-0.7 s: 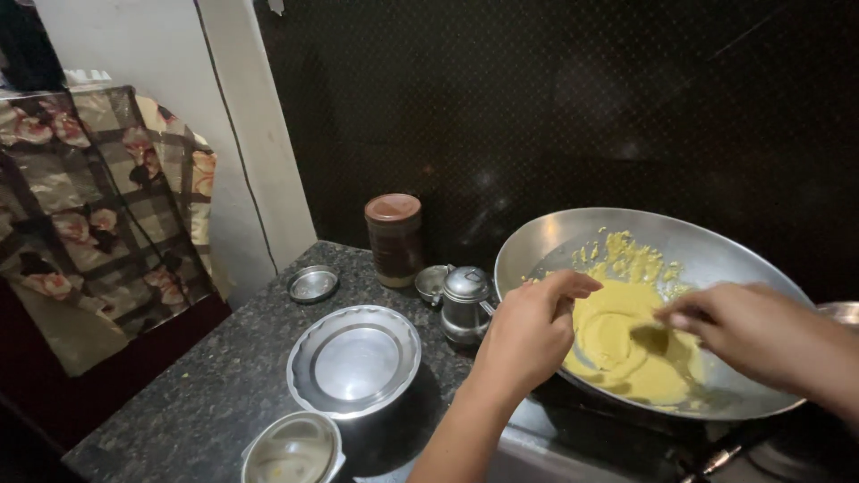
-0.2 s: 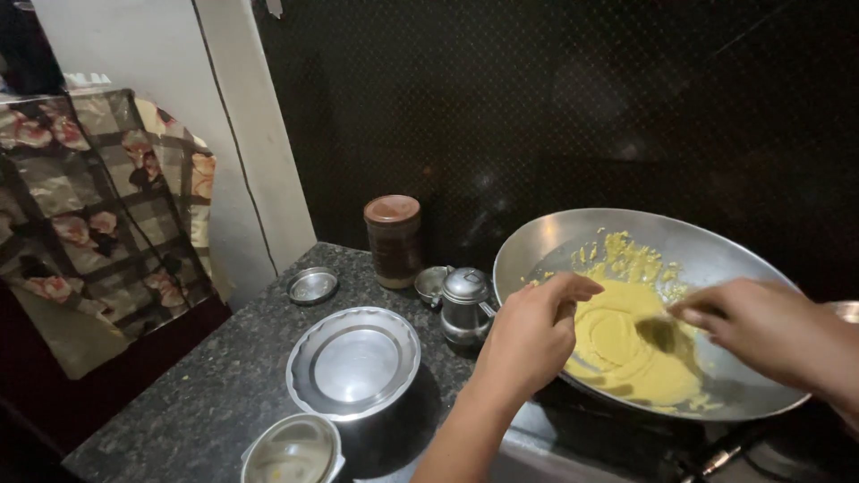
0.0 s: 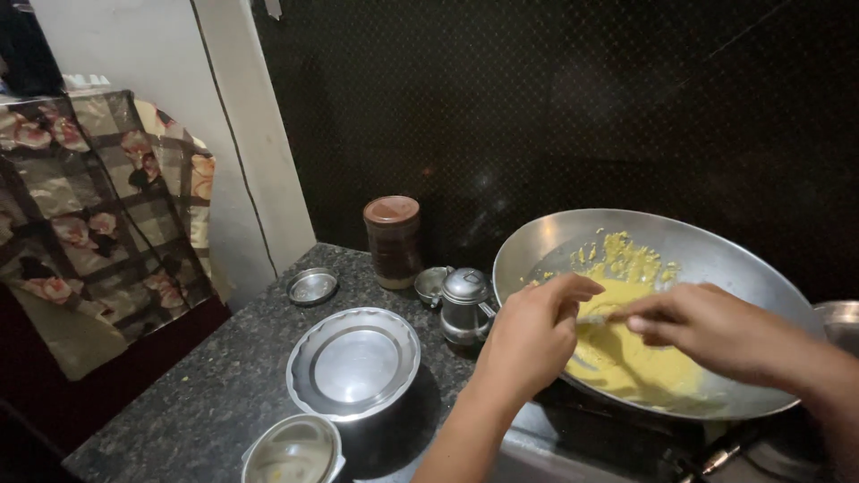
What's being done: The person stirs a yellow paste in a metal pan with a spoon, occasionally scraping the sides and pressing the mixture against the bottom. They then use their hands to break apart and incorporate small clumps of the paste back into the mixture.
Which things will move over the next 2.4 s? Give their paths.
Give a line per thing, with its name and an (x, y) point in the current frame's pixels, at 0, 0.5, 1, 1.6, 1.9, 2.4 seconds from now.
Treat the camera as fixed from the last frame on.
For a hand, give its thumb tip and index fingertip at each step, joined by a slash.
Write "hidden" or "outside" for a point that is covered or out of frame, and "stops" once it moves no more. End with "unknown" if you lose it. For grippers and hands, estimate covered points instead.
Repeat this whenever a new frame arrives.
metal spoon: (597, 319) (605, 347) (598, 349) (653, 372) (591, 315) (595, 320)
right hand: (636, 331)/(623, 324) (646, 347)/(635, 345) (651, 349)/(641, 345) (690, 375)/(680, 373) (624, 326)/(621, 323) (651, 328)/(647, 327)

